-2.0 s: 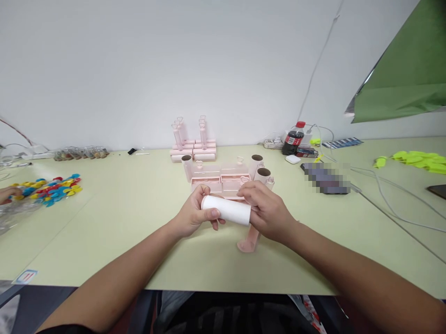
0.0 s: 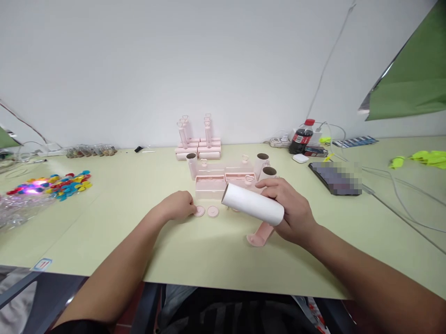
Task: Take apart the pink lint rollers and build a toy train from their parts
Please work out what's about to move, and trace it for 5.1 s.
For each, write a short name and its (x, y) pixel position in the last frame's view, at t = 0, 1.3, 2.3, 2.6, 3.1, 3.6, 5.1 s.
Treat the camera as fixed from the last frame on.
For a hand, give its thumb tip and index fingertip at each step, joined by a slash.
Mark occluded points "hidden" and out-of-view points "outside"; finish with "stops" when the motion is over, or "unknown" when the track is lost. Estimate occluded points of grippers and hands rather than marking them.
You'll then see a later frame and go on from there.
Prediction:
white lint roll: (253, 204) (187, 179) stops
pink roller holder frame: (261, 234) (261, 234) (261, 234) (251, 231) (229, 228) (224, 223) (214, 201)
clear pink roller handle: hidden hidden hidden hidden (255, 230) (244, 226) (191, 247)
left hand: (197, 214)/(182, 209) (191, 180)/(181, 166) (207, 194)/(208, 184) (238, 212)/(240, 212) (237, 231)/(239, 231) (232, 225)/(236, 221) (208, 198)/(205, 201)
right hand: (266, 204)/(259, 202) (255, 206)/(242, 199) (258, 208)/(243, 201) (255, 215)/(242, 207) (246, 240)/(237, 204) (242, 235)/(242, 234) (193, 255)/(199, 238)

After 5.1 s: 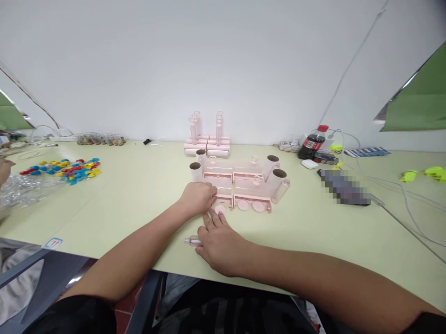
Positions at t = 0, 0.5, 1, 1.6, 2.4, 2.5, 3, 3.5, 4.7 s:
clear pink roller handle: (194, 241) (193, 240) (192, 238) (195, 231) (195, 229) (195, 229) (201, 229) (204, 223) (203, 230)
left hand: (214, 196)/(210, 198) (214, 195)/(210, 198) (214, 197)/(210, 199) (208, 194)/(212, 197) (198, 199)/(207, 195) (199, 199)/(206, 197) (198, 200)/(199, 200) stops
right hand: (196, 249)/(202, 233) (195, 247)/(201, 232) (194, 245)/(199, 232) (196, 238)/(201, 225) (196, 237)/(200, 222) (197, 236)/(200, 222) (204, 236)/(203, 223) (208, 230)/(204, 220) (206, 238)/(207, 223)

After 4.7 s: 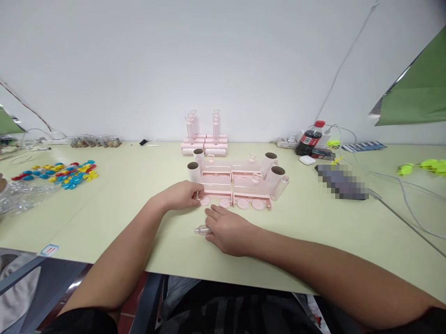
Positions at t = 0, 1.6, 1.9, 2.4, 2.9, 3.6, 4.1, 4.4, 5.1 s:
clear pink roller handle: (203, 230) (209, 219) (209, 219) (204, 211) (197, 198) (170, 171) (185, 184) (190, 185) (193, 186)
small pink handle plug: hidden hidden hidden hidden (213, 212) (216, 183) (215, 171) (212, 173) (210, 174)
left hand: (197, 203)/(198, 201) (201, 201)/(199, 202) (200, 200)/(198, 201) (216, 214)/(207, 214) (192, 183)/(179, 197) (160, 161)/(155, 171) (190, 180)/(185, 180) (195, 183)/(194, 182) (192, 195)/(186, 196)
right hand: (206, 238)/(207, 223) (217, 227)/(215, 218) (218, 226)/(215, 214) (210, 214)/(212, 212) (206, 214)/(218, 224) (216, 189)/(220, 198) (213, 175)/(224, 176) (215, 180)/(219, 176) (211, 180)/(213, 174)

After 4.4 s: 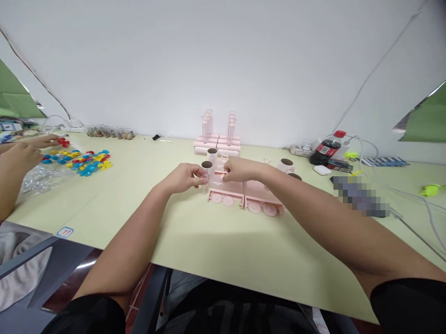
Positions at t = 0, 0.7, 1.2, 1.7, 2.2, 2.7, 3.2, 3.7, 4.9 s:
white lint roll: (295, 177) (295, 177) (295, 177) (295, 177) (295, 177) (295, 177) (295, 177) (295, 177) (290, 187)
left hand: (208, 181)/(206, 180) (203, 193)/(196, 193) (192, 181)/(181, 184) (188, 173)/(186, 176) (188, 171)/(185, 176) (187, 172)/(184, 178) (186, 172)/(184, 177) (188, 172)/(186, 176) (259, 199)/(257, 202)
right hand: (227, 181)/(232, 177) (222, 180)/(225, 174) (290, 169)/(296, 177) (292, 181)/(290, 175) (284, 181)/(286, 178) (299, 185)/(291, 182) (299, 186)/(291, 184) (299, 182)/(294, 180) (305, 182)/(287, 178)

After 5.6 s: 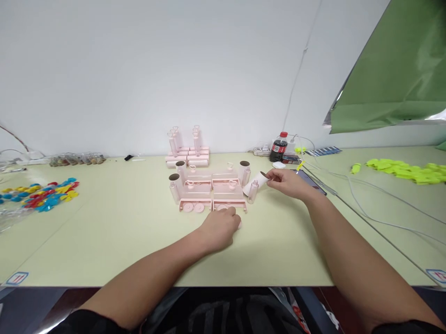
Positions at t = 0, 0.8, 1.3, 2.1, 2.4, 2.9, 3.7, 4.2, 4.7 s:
white lint roll: (255, 185) (292, 156) (273, 176) (238, 213) (238, 213) (238, 214) (242, 235) (195, 190) (200, 187)
pink round end cap: (222, 208) (222, 208) hidden hidden hidden hidden hidden (224, 218) (229, 224)
pink round end cap: (238, 224) (220, 199) (220, 201) (228, 204) (228, 204) (229, 203) (226, 215) hidden hidden
left hand: (231, 228)/(234, 231) (218, 193)/(226, 194) (223, 200)/(212, 207) (229, 212)/(226, 204) (229, 213)/(227, 204) (228, 221)/(223, 191) (236, 234)/(233, 214) (183, 175)/(192, 181) (188, 174)/(197, 188)
right hand: (268, 183)/(267, 183) (308, 150)/(312, 154) unknown

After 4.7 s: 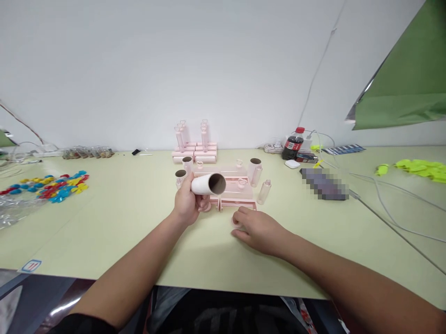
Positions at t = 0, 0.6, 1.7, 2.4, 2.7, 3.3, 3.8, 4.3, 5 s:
white lint roll: (207, 185) (216, 192) (229, 200) (225, 194) (220, 190) (221, 194) (216, 196) (215, 191) (221, 197)
pink round end cap: (236, 225) (237, 235) (247, 201) (242, 191) (235, 185) (236, 196) hidden hidden hidden
pink roller holder frame: (238, 204) (238, 204) (238, 204) (238, 204) (238, 204) (238, 204) (238, 204) (238, 204) (237, 226)
left hand: (195, 171)/(204, 186) (205, 176)/(211, 189) (213, 185)/(216, 196) (210, 181)/(218, 193) (206, 179)/(215, 188) (207, 179)/(212, 188) (210, 177)/(213, 177) (212, 178)/(209, 169) (219, 182)/(218, 174)
right hand: (235, 231)/(236, 227) (239, 238)/(237, 237) (246, 209)/(252, 208) (246, 209)/(249, 202) (253, 212)/(256, 201) (246, 219)/(239, 210) (233, 232)/(219, 223) (253, 213)/(249, 209) (260, 221)/(257, 224)

